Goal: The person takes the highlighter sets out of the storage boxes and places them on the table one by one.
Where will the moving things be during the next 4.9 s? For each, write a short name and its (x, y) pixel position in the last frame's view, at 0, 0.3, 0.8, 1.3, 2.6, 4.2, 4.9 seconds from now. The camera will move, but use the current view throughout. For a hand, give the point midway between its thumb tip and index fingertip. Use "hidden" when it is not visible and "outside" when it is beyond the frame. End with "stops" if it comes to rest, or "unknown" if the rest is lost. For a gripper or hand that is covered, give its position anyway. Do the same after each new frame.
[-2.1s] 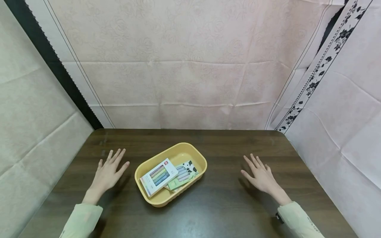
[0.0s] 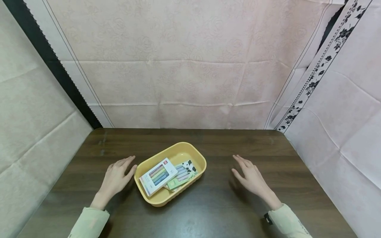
left hand: (134, 161) (136, 162) (139, 162) (142, 163) (148, 164) unknown
right hand: (231, 162) (230, 164) (226, 165) (223, 166) (215, 168) (205, 165) (199, 165)

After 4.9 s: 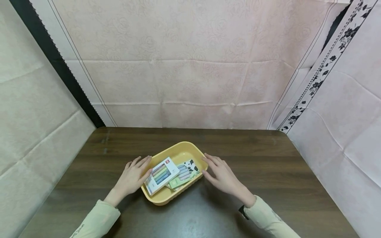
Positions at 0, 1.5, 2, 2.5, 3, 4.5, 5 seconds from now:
right hand: (201, 164) (188, 166) (184, 169) (181, 171) (179, 171) (173, 169) (170, 170)

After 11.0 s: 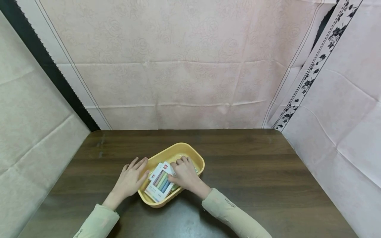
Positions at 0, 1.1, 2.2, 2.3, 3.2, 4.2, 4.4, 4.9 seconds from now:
white highlighter set box: (161, 182) (166, 179) (171, 175) (172, 175) (175, 172) (178, 171) stops
right hand: (169, 170) (173, 167) (178, 163) (178, 163) (182, 160) (184, 159) stops

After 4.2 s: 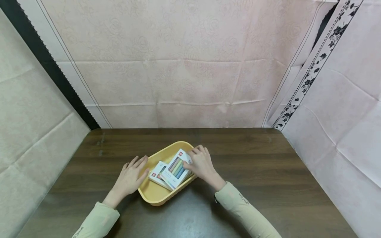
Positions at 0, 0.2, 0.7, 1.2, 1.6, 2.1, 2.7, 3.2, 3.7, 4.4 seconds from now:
white highlighter set box: (177, 169) (177, 169) (179, 168) (179, 168) (182, 166) (184, 165) (186, 164) (188, 162) (190, 162) (194, 162)
right hand: (184, 158) (184, 157) (185, 157) (186, 157) (188, 155) (191, 154) (193, 153) (196, 152) (198, 151) (201, 151)

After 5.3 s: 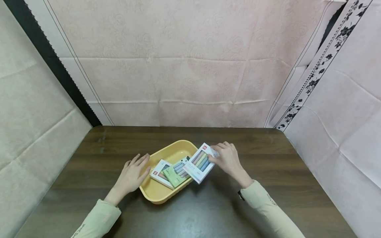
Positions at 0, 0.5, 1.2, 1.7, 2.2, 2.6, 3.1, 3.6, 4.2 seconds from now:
white highlighter set box: (201, 163) (205, 163) (209, 163) (212, 165) (215, 166) (219, 165) (220, 166) (223, 168) (223, 171)
right hand: (209, 151) (213, 151) (216, 152) (219, 153) (222, 153) (225, 153) (227, 154) (227, 155) (227, 157)

